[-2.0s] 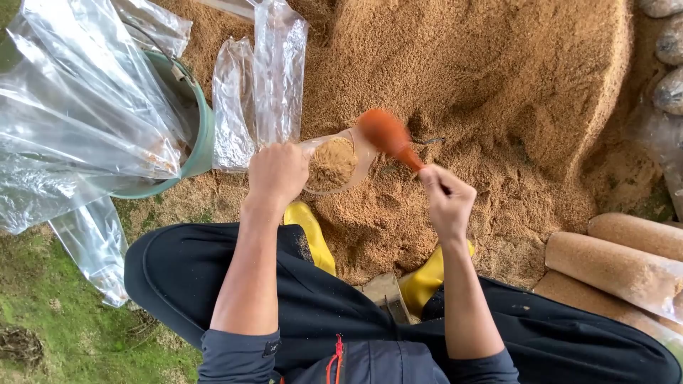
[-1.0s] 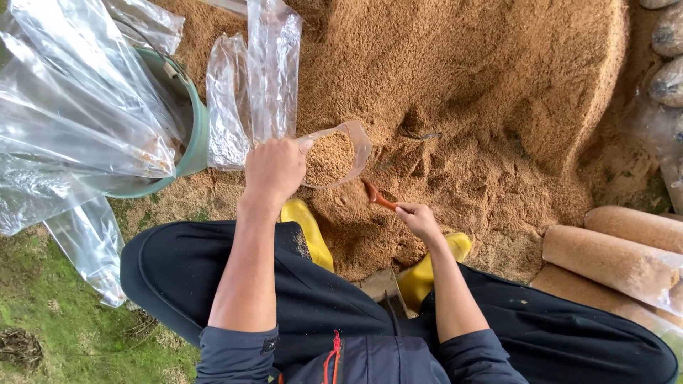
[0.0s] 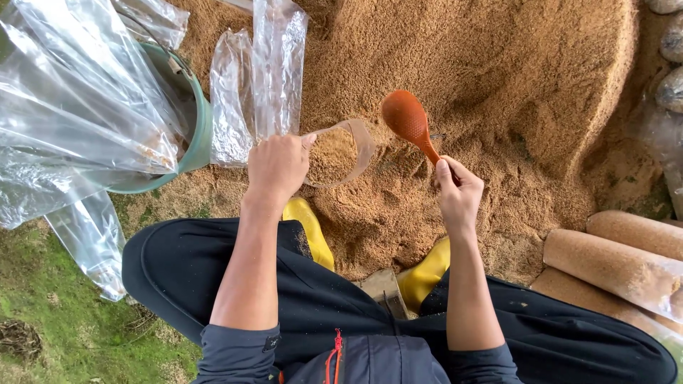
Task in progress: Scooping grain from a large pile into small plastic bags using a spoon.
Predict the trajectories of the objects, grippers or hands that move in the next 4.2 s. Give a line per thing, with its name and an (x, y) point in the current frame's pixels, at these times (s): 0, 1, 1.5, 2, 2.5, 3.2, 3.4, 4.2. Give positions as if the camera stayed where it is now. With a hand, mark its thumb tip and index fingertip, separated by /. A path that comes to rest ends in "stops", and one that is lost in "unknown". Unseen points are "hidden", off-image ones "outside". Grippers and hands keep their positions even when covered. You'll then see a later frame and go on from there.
orange plastic spoon: (412, 126) (412, 140) (413, 130) (399, 193) (413, 161) (404, 127) (409, 166) (408, 144)
left hand: (307, 138)/(296, 167) (313, 138)/(300, 169) (312, 137)/(300, 168) (316, 138)/(299, 170) (313, 135)/(297, 166) (311, 138)/(296, 166) (312, 135)/(299, 166) (306, 137)/(301, 142)
right hand: (441, 162)/(432, 158) (437, 164)/(427, 163) (445, 165)/(442, 158) (415, 216)/(414, 213) (441, 183)/(434, 180) (437, 163)/(434, 158) (430, 188)/(431, 184) (427, 171)/(422, 168)

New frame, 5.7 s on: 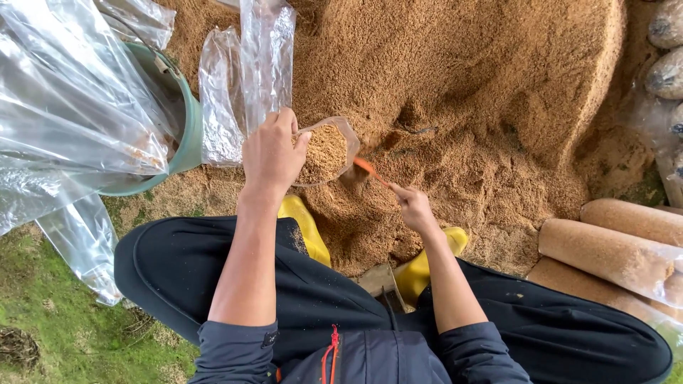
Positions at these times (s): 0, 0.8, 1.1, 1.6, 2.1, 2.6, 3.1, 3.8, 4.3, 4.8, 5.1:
orange plastic spoon: (369, 170) (410, 138) (368, 144) (434, 114) (422, 116) (420, 115) (418, 116) (408, 168) (387, 182) (412, 136) (372, 139)
left hand: (304, 133)/(295, 136) (304, 134)/(297, 140) (305, 131)/(297, 139) (358, 158)/(353, 147) (357, 156)/(343, 136) (355, 161)/(355, 142) (357, 162)/(354, 145) (357, 157)/(356, 139) (349, 146)/(350, 126) (299, 129)/(284, 107) (301, 136)/(293, 125)
right hand: (400, 197)/(390, 186) (437, 166)/(427, 168) (410, 168)/(405, 166) (465, 154)/(457, 152) (458, 155)/(451, 150) (458, 156)/(448, 153) (455, 157)/(447, 150) (429, 187)/(429, 184) (407, 197)/(407, 197) (437, 163)/(429, 160) (412, 169)/(406, 164)

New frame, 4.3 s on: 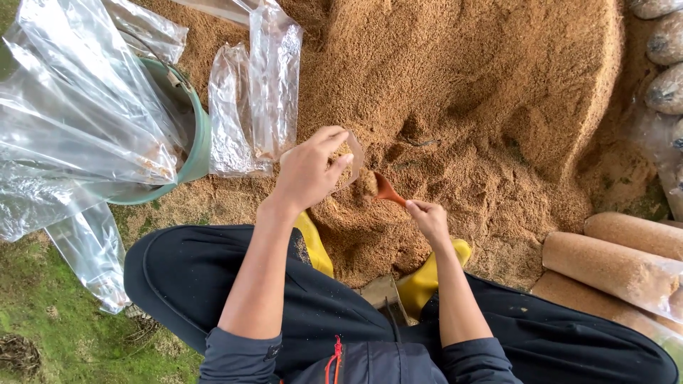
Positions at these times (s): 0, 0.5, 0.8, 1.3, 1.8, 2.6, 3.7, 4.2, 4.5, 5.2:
orange plastic spoon: (386, 190) (411, 144) (372, 148) (374, 192) (403, 140) (361, 197) (389, 161) (373, 185) (404, 148) (398, 113)
left hand: (350, 155)/(351, 135) (301, 137)/(286, 115) (302, 144)/(294, 133) (320, 152)/(315, 159) (315, 172)/(311, 174) (343, 166)/(344, 163) (290, 119)/(294, 125) (282, 119)/(290, 122) (291, 119)/(289, 128) (308, 134)/(295, 143)
right hand: (406, 205)/(406, 205) (436, 171)/(428, 168) (412, 177)/(406, 172) (389, 212)/(386, 207) (429, 167)/(425, 159) (375, 214)/(374, 210) (409, 187)/(403, 182) (392, 197)/(390, 197) (430, 169)/(424, 167) (407, 145)/(403, 134)

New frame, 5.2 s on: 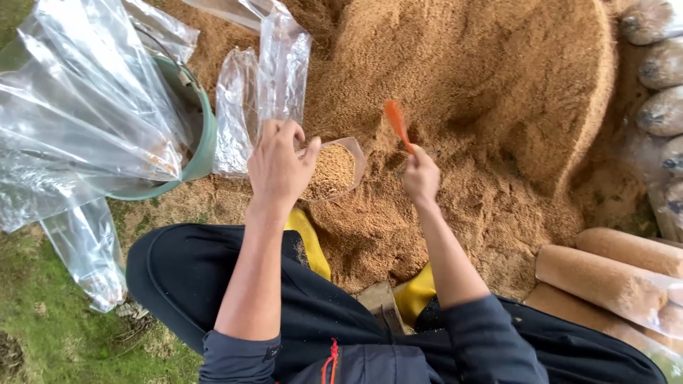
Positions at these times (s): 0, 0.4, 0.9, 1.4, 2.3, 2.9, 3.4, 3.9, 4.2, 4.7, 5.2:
orange plastic spoon: (399, 126) (379, 171) (387, 112) (401, 138) (399, 143) (401, 162) (397, 165) (356, 154) (400, 140) (384, 176) (360, 160)
left hand: (314, 140)/(301, 148) (309, 166)/(304, 165) (324, 167)/(320, 165) (326, 172)/(322, 165) (301, 174)/(306, 154) (315, 165)/(314, 145) (314, 158)/(308, 159) (298, 153)/(309, 145) (309, 143)/(317, 147) (308, 128)/(302, 144) (278, 135)/(288, 143)
right hand: (406, 157)/(402, 146) (398, 179)/(387, 172) (401, 152)/(389, 151) (419, 162)/(408, 155) (423, 161)/(420, 159) (421, 184)/(418, 181) (415, 186)/(412, 184) (395, 176)/(392, 171) (426, 168)/(419, 169) (402, 192)/(400, 191) (398, 180)/(395, 177)

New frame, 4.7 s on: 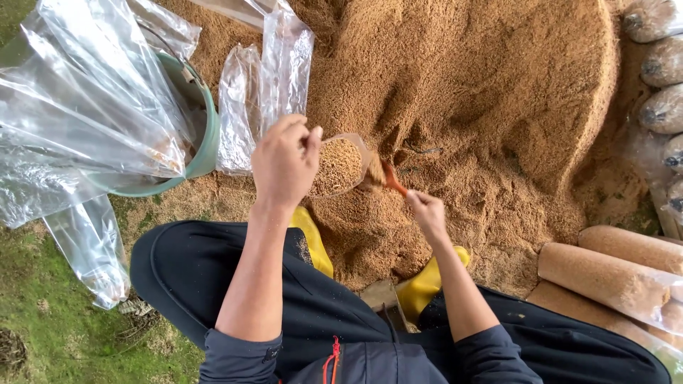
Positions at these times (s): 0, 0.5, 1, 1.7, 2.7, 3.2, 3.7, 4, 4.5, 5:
orange plastic spoon: (391, 179) (371, 163) (389, 185) (398, 140) (387, 173) (377, 145) (374, 195) (379, 185) (356, 164) (376, 189)
clear plastic bag of grain: (338, 166) (333, 175) (335, 172) (332, 172) (332, 172) (335, 172) (333, 174) (333, 177) (331, 179) (327, 172)
left hand: (320, 129)/(313, 146) (288, 135)/(298, 144) (295, 144)/(298, 144) (311, 163)/(296, 164) (301, 160)/(297, 168) (305, 161)/(299, 169) (308, 163)/(302, 168) (303, 161)/(300, 168) (294, 164)/(292, 171) (306, 172)/(294, 181)
right hand: (408, 196)/(406, 195) (410, 184)/(406, 181) (409, 207)/(403, 203) (426, 172)/(418, 168) (406, 194)/(400, 193) (411, 181)/(408, 174) (390, 216)/(385, 210) (399, 206)/(396, 203) (396, 196)/(390, 188) (392, 212)/(393, 211)

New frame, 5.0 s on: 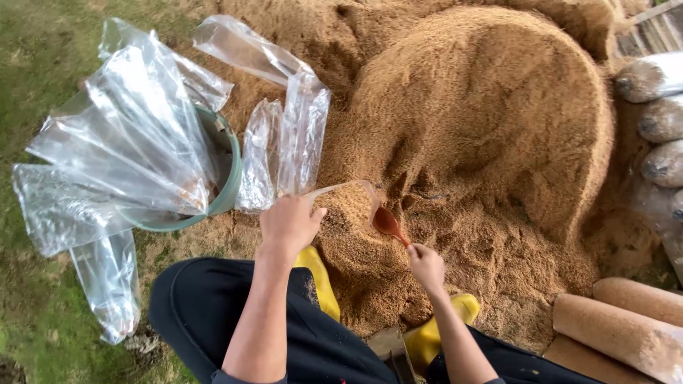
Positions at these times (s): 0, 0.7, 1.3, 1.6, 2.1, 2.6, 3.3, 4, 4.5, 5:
orange plastic spoon: (390, 226) (428, 259) stops
clear plastic bag of grain: (344, 209) (353, 209) (505, 266) (488, 266) (489, 263) (491, 265) (504, 268) (526, 267) (529, 268) (516, 258)
left hand: (324, 209)/(314, 218) (320, 207)/(309, 226) (468, 245)/(444, 255) (464, 245)/(445, 252) (456, 251)/(438, 253) (469, 254)/(444, 257) (469, 250)/(450, 258) (495, 242)/(479, 257) (489, 242)/(472, 253) (480, 244)/(463, 256)
right hand: (406, 249)/(407, 248) (387, 193)/(389, 206) (567, 277)/(561, 289) (534, 276)/(527, 282) (533, 273)/(528, 279) (537, 281)/(529, 287) (551, 281)/(537, 298) (569, 283)/(557, 297) (580, 290)/(568, 309) (561, 278)/(546, 294)

